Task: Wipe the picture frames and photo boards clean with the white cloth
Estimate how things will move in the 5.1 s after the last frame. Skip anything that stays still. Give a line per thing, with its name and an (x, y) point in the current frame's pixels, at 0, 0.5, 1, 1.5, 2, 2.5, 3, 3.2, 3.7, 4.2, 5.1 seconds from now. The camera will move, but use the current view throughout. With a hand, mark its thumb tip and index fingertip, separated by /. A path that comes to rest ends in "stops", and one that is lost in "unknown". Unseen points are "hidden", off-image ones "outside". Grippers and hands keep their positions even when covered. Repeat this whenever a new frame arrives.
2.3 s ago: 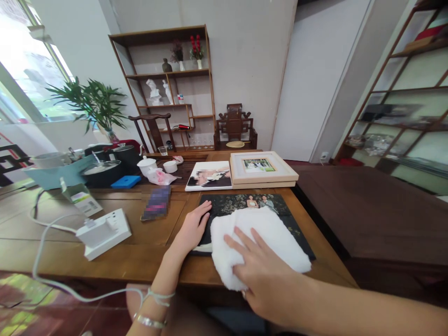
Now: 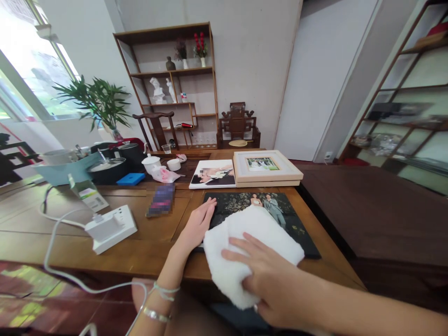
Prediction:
white cloth: (251, 250) (241, 199) (240, 194) (289, 213) (279, 202) (293, 218) (281, 207) (275, 194) (277, 252) (271, 193) (256, 193)
right hand: (251, 305)/(244, 296) (223, 201)/(224, 201) (225, 195)/(227, 194) (285, 239)/(275, 239) (269, 218)/(266, 216) (286, 244)/(277, 245) (268, 223)/(265, 222) (263, 205)/(259, 204) (273, 300)/(264, 296) (254, 202)/(252, 201) (243, 200)/(241, 198)

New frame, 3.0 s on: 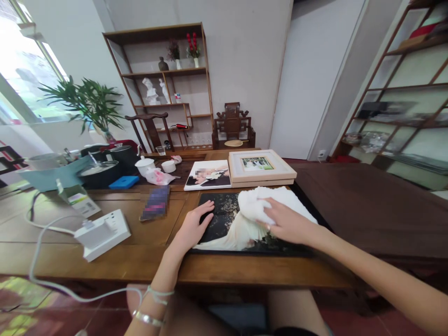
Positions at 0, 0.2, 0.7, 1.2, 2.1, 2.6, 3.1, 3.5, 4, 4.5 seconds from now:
white cloth: (274, 206) (269, 193) (271, 251) (264, 192) (250, 193) (260, 245) (246, 194) (253, 233) (252, 201) (241, 217)
left hand: (213, 214)/(217, 208) (213, 214)/(217, 208) (213, 214)/(217, 210) (213, 214)/(217, 209) (213, 214)/(216, 209) (213, 214)/(217, 209) (213, 214)/(217, 209) (213, 214)/(218, 210) (213, 214)/(217, 209) (206, 205)/(212, 200)
right hand: (262, 223)/(259, 221) (257, 205)/(254, 204) (267, 300)/(259, 296) (248, 202)/(247, 201) (237, 201)/(236, 199) (243, 290)/(237, 278) (231, 205)/(229, 202) (235, 268)/(229, 258) (237, 214)/(234, 211) (226, 250)/(219, 243)

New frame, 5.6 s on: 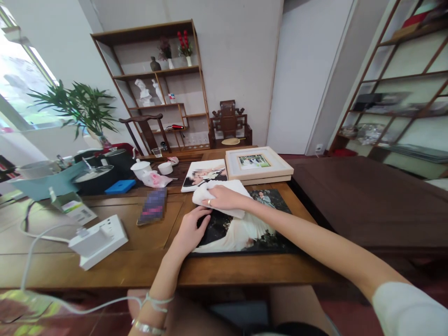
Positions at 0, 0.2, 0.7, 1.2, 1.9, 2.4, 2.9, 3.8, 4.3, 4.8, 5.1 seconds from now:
white cloth: (223, 196) (229, 195) (279, 195) (283, 220) (288, 211) (287, 217) (275, 197) (266, 193) (262, 218) (258, 194) (272, 238)
right hand: (204, 201)/(207, 201) (214, 199)/(215, 197) (267, 211)/(264, 211) (276, 245)/(276, 249) (281, 233)/(277, 236) (276, 237)/(275, 240) (262, 212)/(259, 211) (253, 207)/(251, 206) (256, 245)/(251, 245) (244, 209)/(243, 208) (266, 266)/(254, 266)

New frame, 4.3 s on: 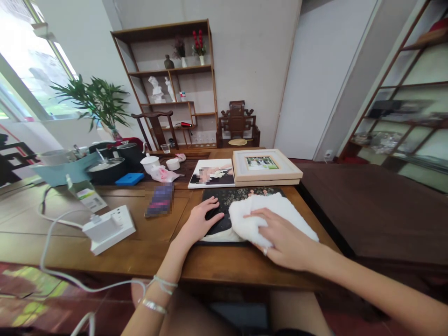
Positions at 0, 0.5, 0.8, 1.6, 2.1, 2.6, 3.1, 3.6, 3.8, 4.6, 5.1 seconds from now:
white cloth: (270, 219) (265, 195) (279, 240) (262, 197) (264, 219) (257, 199) (253, 215) (250, 194) (253, 219) (240, 191) (251, 229)
left hand: (223, 214)/(221, 205) (216, 207)/(221, 204) (216, 208)/(221, 205) (214, 209)/(217, 202) (212, 210)/(218, 202) stops
right hand: (262, 245)/(257, 245) (251, 208)/(249, 208) (271, 266)/(259, 266) (248, 213)/(244, 211) (257, 245)/(250, 244) (243, 215)/(239, 213) (239, 239)/(235, 236) (234, 207)/(232, 204) (235, 246)/(233, 240) (225, 203)/(223, 199) (238, 257)/(235, 252)

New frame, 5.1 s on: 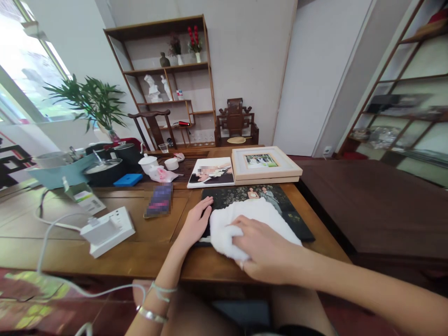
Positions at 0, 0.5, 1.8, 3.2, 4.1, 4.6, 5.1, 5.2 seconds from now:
white cloth: (252, 229) (246, 206) (249, 191) (276, 192) (285, 207) (283, 205) (282, 201) (281, 193)
right hand: (239, 257)/(235, 252) (228, 229)/(225, 226) (235, 194)/(236, 194) (261, 197)/(260, 193) (272, 214)/(273, 214) (271, 225)/(270, 227) (268, 208)/(267, 207) (266, 198)/(264, 196)

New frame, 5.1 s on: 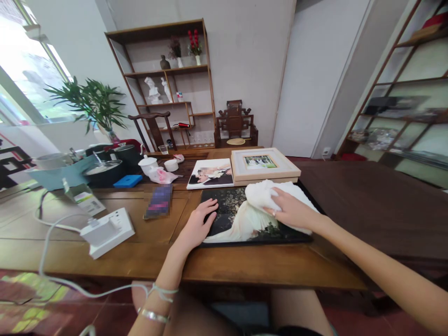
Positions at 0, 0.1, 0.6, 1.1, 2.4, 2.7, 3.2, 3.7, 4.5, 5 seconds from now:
white cloth: (280, 202) (279, 194) (287, 228) (275, 193) (269, 220) (263, 219) (263, 200) (262, 213) (259, 233) (253, 192)
right hand: (266, 209)/(265, 207) (265, 199)/(263, 197) (278, 251)/(277, 257) (260, 200)/(259, 198) (256, 238)/(252, 238) (249, 243)/(245, 240) (246, 217)/(244, 215) (246, 233)/(241, 230) (250, 269)/(246, 268) (237, 203)/(233, 200)

